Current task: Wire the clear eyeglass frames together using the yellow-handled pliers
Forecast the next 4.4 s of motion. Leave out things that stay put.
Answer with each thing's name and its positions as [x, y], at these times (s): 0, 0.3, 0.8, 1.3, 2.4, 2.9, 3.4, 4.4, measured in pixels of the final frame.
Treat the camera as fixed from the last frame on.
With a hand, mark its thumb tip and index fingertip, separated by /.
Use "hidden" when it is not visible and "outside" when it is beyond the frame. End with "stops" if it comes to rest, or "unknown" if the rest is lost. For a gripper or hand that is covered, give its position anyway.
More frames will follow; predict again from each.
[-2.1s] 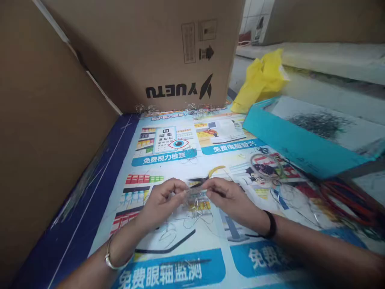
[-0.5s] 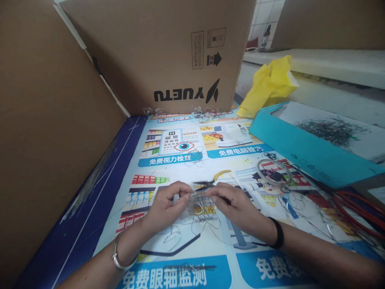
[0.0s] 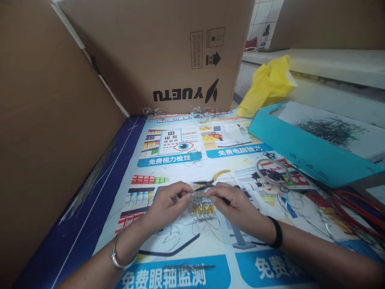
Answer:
right hand: [214, 197]/[206, 199] [214, 196]/[206, 199] [214, 196]/[206, 198] [214, 198]/[206, 199] [214, 204]/[200, 203] [214, 204]/[199, 204] [215, 204]/[200, 203] [216, 201]/[200, 188]

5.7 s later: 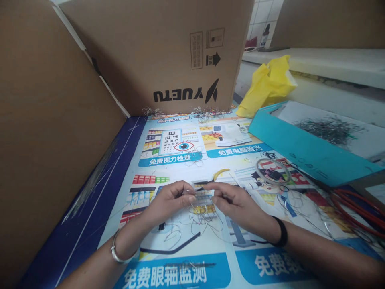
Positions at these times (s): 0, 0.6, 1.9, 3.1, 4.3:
left hand: [195, 197]/[194, 198] [195, 201]/[197, 195] [195, 203]/[196, 194] [202, 210]/[198, 212] [193, 189]/[191, 197]

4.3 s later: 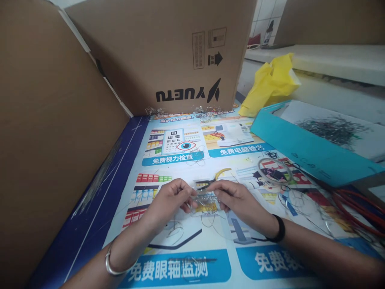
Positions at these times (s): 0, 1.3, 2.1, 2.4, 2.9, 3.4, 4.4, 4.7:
clear eyeglass frame with thin wire loops: [205, 202] [199, 203] [200, 211] [196, 212] [201, 212] [201, 207] [201, 204] [200, 202]
left hand: [195, 187]/[193, 195] [193, 199]/[188, 196] [198, 207]/[194, 205] [195, 200]/[190, 200] [202, 203]/[196, 205] [192, 203]/[193, 197] [187, 202]/[196, 199] [187, 203]/[196, 197]
right hand: [215, 191]/[207, 192] [213, 199]/[199, 199] [222, 215]/[209, 210] [220, 218]/[200, 209] [225, 219]/[208, 211] [221, 209]/[210, 202] [221, 200]/[211, 196] [220, 200]/[212, 198]

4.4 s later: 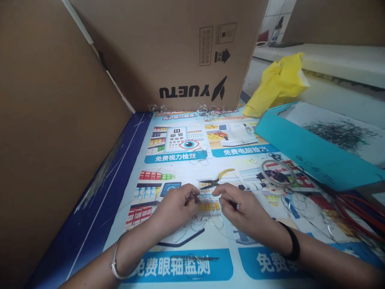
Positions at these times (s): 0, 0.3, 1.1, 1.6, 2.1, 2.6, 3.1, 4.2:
clear eyeglass frame with thin wire loops: [205, 204] [204, 202] [206, 204] [207, 204] [205, 204] [203, 205] [202, 201] [199, 198]
left hand: [191, 202]/[199, 199] [191, 202]/[200, 197] [195, 205]/[200, 197] [194, 205]/[200, 197] [187, 201]/[197, 194] [186, 202]/[196, 192] [184, 196]/[195, 188] [189, 194]/[193, 185]
right hand: [225, 201]/[215, 197] [225, 201]/[216, 199] [224, 200]/[215, 198] [225, 198]/[216, 195] [226, 202]/[216, 198] [224, 204]/[213, 201] [219, 199]/[210, 196] [216, 197]/[209, 194]

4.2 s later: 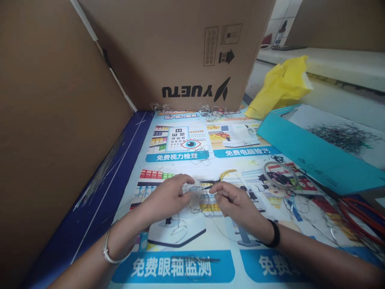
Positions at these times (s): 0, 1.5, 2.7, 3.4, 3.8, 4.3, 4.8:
left hand: [191, 193]/[195, 184] [192, 188]/[197, 193] stops
right hand: [218, 197]/[211, 194] [226, 196]/[218, 195] [230, 200]/[221, 201] stops

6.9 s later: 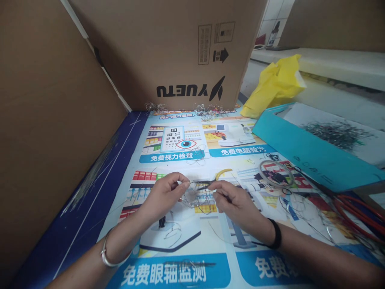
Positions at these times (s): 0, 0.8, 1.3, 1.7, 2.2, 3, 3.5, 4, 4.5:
right hand: [216, 194]/[210, 192] [216, 194]/[210, 192] [215, 194]/[209, 192] [215, 193]/[211, 192] [218, 192]/[214, 190] [219, 200]/[216, 196] [218, 203]/[215, 193] [219, 203]/[215, 189] [215, 200]/[212, 192]

